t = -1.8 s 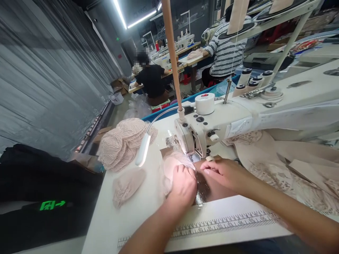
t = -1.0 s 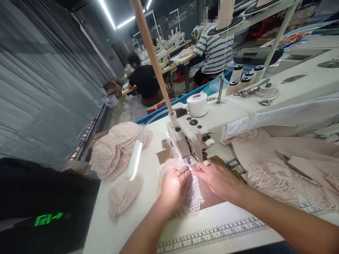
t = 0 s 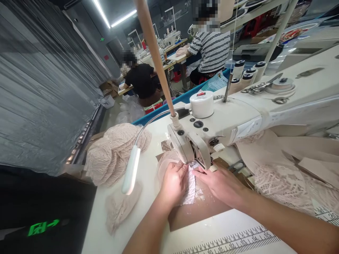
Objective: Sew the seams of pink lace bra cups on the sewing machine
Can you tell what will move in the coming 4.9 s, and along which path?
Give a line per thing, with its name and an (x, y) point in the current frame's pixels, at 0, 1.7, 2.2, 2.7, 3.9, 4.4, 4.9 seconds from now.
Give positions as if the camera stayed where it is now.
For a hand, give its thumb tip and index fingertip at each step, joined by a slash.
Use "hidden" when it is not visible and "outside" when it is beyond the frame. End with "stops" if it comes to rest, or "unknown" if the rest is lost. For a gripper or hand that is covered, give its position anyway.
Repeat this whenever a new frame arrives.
pink lace bra cup: (179, 180) outside outside outside outside outside outside
right hand: (210, 177)/(194, 173) outside outside/(196, 242) outside outside outside (196, 252)/outside

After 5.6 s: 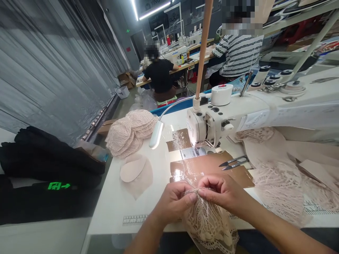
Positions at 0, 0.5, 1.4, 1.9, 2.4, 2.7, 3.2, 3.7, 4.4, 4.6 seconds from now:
pink lace bra cup: (208, 220) (163, 175) (191, 168) (187, 162) (184, 159) (185, 171) (191, 188) (191, 185) (199, 189) (199, 188)
left hand: (197, 195)/(195, 201) (155, 160)/(156, 168) (199, 163)/(202, 162) (196, 159)/(200, 154) (191, 157)/(193, 149) (187, 177)/(198, 173) (195, 168)/(188, 166) (176, 151)/(174, 152) (197, 170)/(200, 158) (196, 170)/(198, 157)
right hand: (197, 191)/(203, 197) (215, 169)/(213, 170) (211, 165)/(203, 165) (215, 164)/(199, 159) (214, 164)/(200, 161) (211, 163)/(200, 164) (211, 169)/(202, 173) (212, 169)/(205, 175) (212, 164)/(203, 166) (213, 163)/(202, 164)

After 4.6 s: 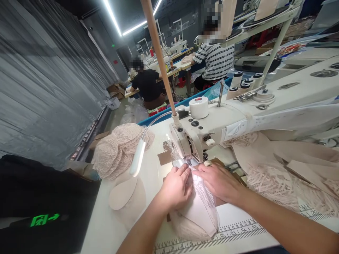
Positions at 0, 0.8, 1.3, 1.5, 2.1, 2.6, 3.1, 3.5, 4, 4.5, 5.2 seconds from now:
pink lace bra cup: (194, 206) (185, 194) (187, 192) (180, 188) (180, 192) (178, 190) (177, 189) (177, 188) (175, 179) (171, 171) (167, 166)
left hand: (189, 185)/(190, 168) (181, 182)/(188, 166) (185, 184)/(192, 174) (192, 189)/(192, 188) (189, 192)/(194, 192) (192, 197)/(201, 189) (192, 195)/(201, 188) (188, 195)/(196, 179) (183, 186)/(191, 171) (185, 177)/(193, 171) (183, 170)/(189, 165)
right hand: (205, 175)/(195, 176) (202, 175)/(196, 179) (203, 175)/(195, 178) (204, 176)/(198, 178) (223, 202)/(204, 197) (222, 201)/(204, 198) (218, 193)/(206, 193) (220, 193)/(206, 193) (210, 184)/(203, 188) (205, 178)/(194, 177) (204, 172)/(192, 171)

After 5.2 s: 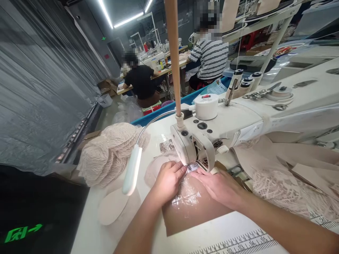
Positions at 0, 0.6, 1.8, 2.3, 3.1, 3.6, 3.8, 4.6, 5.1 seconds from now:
pink lace bra cup: (165, 171) (184, 200) (185, 203) (181, 194) (178, 185) (174, 180) (173, 178) stops
left hand: (182, 175)/(189, 169) (181, 182)/(183, 180) (189, 186)/(194, 176) (183, 191)/(194, 177) (185, 185)/(194, 176) (185, 181)/(190, 171) (184, 180)/(188, 170) (185, 187)/(192, 181) (191, 191)/(191, 183)
right hand: (206, 178)/(192, 176) (204, 175)/(194, 177) (203, 179)/(197, 182) (204, 180)/(195, 181) (204, 179)/(193, 177) (201, 177)/(192, 178) (201, 177)/(190, 176) (205, 181)/(194, 181) (205, 177)/(194, 176)

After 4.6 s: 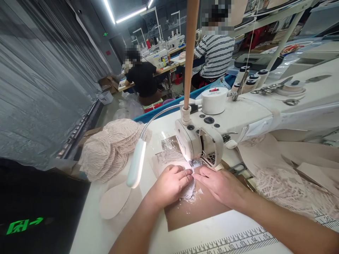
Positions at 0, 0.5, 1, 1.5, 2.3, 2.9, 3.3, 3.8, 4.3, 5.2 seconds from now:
pink lace bra cup: (175, 174) (175, 173) (175, 173) (175, 172) (175, 173) (176, 173) (174, 171) (174, 170) (173, 169) (168, 169)
left hand: (187, 183)/(194, 177) (193, 187)/(194, 180) (190, 189)/(192, 190) (191, 189)/(188, 191) (192, 186)/(197, 175) (193, 188)/(196, 174) (191, 184)/(194, 171) (193, 184)/(196, 175) (192, 182)/(196, 171) (186, 180)/(187, 182)
right hand: (208, 178)/(196, 178) (207, 174)/(196, 173) (199, 184)/(197, 185) (200, 185)/(201, 192) (203, 186)/(205, 193) (206, 178)/(199, 181) (207, 176)/(197, 174) (204, 183)/(201, 188) (207, 179)/(198, 180) (199, 176)/(192, 172)

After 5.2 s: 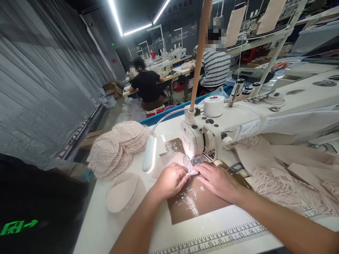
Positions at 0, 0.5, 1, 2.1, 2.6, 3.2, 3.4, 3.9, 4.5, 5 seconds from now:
pink lace bra cup: (172, 167) (173, 166) (176, 167) (174, 168) (174, 168) (171, 159) (167, 157) (166, 157) (161, 158) (161, 158)
pink lace bra cup: (126, 195) (126, 195) (126, 195) (126, 195) (126, 195) (126, 195) (126, 195) (126, 195) (157, 228) (199, 204)
left hand: (189, 176)/(190, 179) (186, 175)/(187, 180) (194, 187)/(188, 183) (196, 186)/(197, 175) (196, 185)/(198, 175) (186, 173)/(187, 163) (182, 168)/(183, 160) (169, 170)/(164, 155) (146, 216)/(144, 203) (185, 173)/(185, 178)
right hand: (201, 174)/(194, 171) (197, 172)/(197, 175) (200, 176)/(202, 183) (206, 175)/(195, 173) (208, 175)/(199, 177) (207, 173)/(194, 171) (206, 173)/(194, 172) (204, 175)/(196, 175) (204, 175)/(197, 174) (206, 183)/(211, 191)

